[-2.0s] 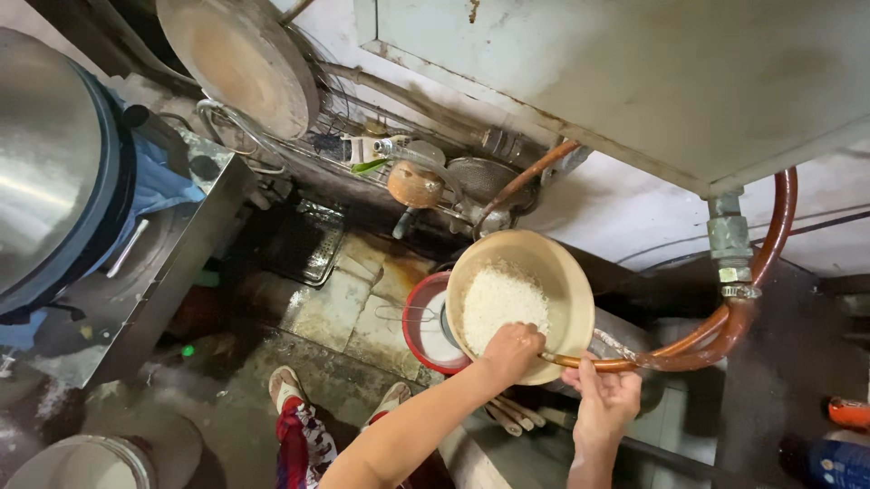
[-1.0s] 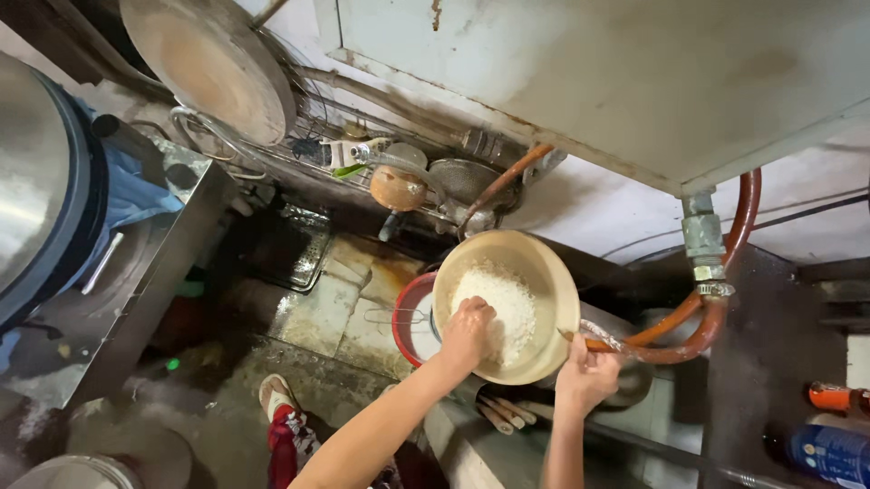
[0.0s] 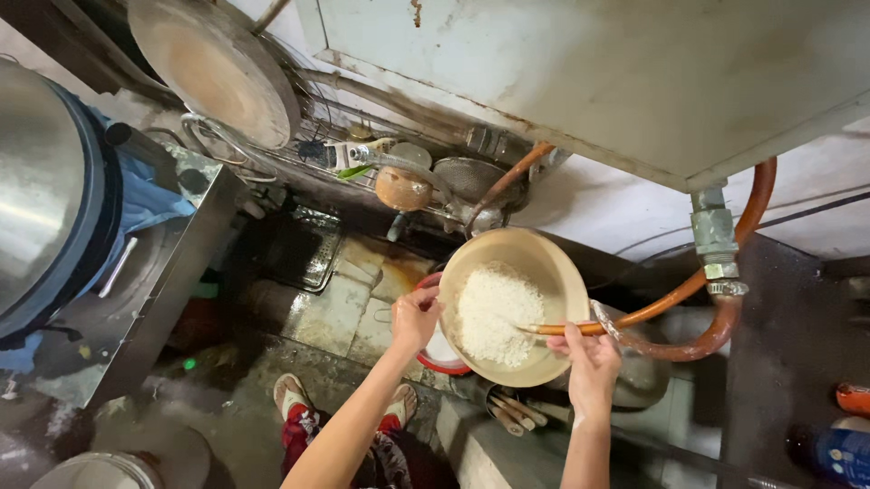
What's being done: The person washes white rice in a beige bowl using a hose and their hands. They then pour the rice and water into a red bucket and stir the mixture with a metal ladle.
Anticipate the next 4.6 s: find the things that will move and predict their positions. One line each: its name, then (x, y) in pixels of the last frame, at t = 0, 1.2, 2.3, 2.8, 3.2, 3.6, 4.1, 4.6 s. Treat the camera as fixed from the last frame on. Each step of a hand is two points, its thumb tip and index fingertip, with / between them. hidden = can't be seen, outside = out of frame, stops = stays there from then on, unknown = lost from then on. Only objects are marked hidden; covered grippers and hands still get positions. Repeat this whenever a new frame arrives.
orange rubber water hose: (661, 306) (666, 299) (673, 299) (674, 295) (669, 286) (654, 281) (664, 287) (662, 296)
left hand: (438, 304)/(438, 290) (437, 308)/(439, 290) (441, 311)/(438, 292) (439, 311)/(437, 293) (440, 310)/(438, 293) (439, 310)/(438, 291) (464, 339)/(464, 334) (492, 333)/(491, 333)
right hand: (569, 325)/(569, 324) (574, 337)/(581, 358) (564, 305)/(573, 308) (575, 307)/(584, 310) (564, 299)/(574, 300) (559, 320)/(562, 318) (578, 334)/(584, 337) (577, 338)/(584, 340)

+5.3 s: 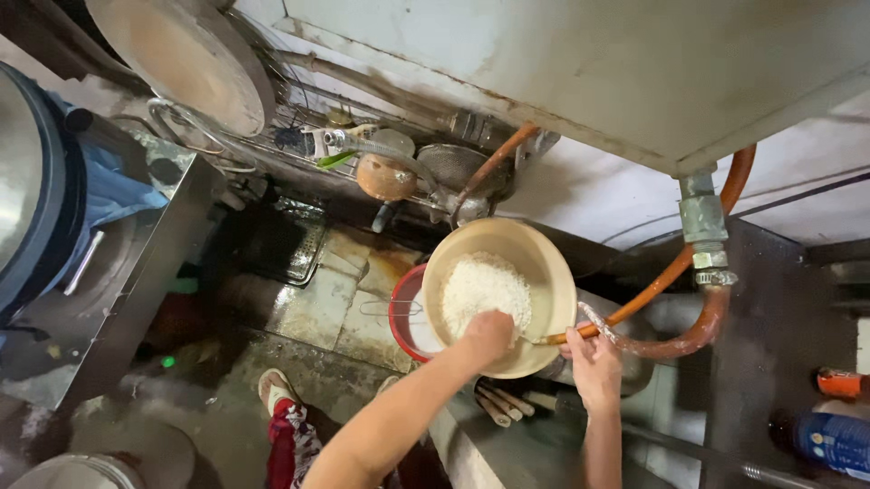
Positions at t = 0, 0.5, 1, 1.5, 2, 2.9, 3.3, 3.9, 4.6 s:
orange rubber water hose: (655, 288) (658, 286) (663, 297) (668, 299) (669, 300) (673, 294) (662, 290) (653, 276) (649, 279)
left hand: (499, 338)/(501, 333) (519, 337)/(509, 334) (526, 332)/(520, 333) (493, 349)/(519, 338) (514, 335)/(524, 333) (487, 332)/(495, 328) (452, 274)/(463, 266) (462, 302)/(473, 302) (437, 308)/(457, 294)
right hand: (571, 330)/(571, 333) (573, 333)/(575, 333) (577, 332)/(580, 330) (575, 330)/(581, 326) (574, 334)/(582, 328) (571, 311)/(572, 323) (555, 301)/(561, 300) (554, 321)/(563, 344) (551, 331)/(559, 342)

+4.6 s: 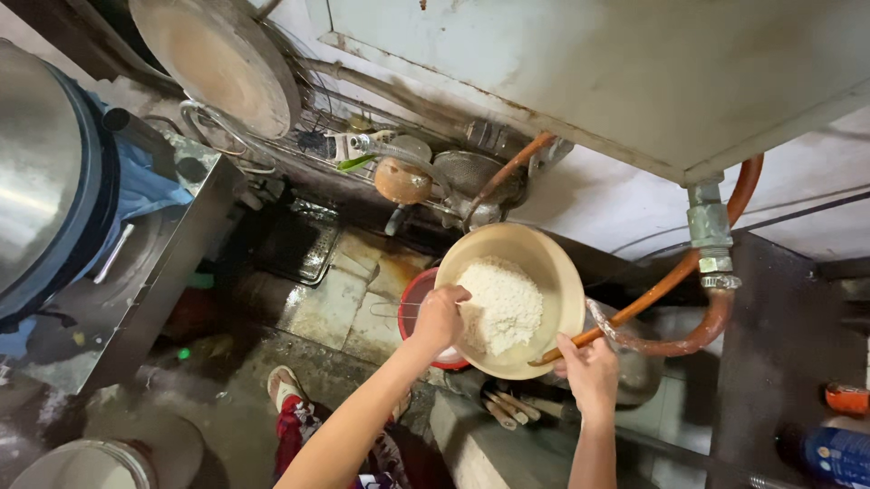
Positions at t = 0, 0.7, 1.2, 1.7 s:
orange rubber water hose: (658, 289) (656, 289) (664, 292) (665, 308)
left hand: (448, 312)/(468, 298) (458, 336)/(433, 275) (459, 343)/(434, 278) (488, 345)/(495, 319)
right hand: (560, 337)/(567, 349) (552, 331)/(560, 339) (552, 318)/(558, 314) (568, 334)/(571, 333)

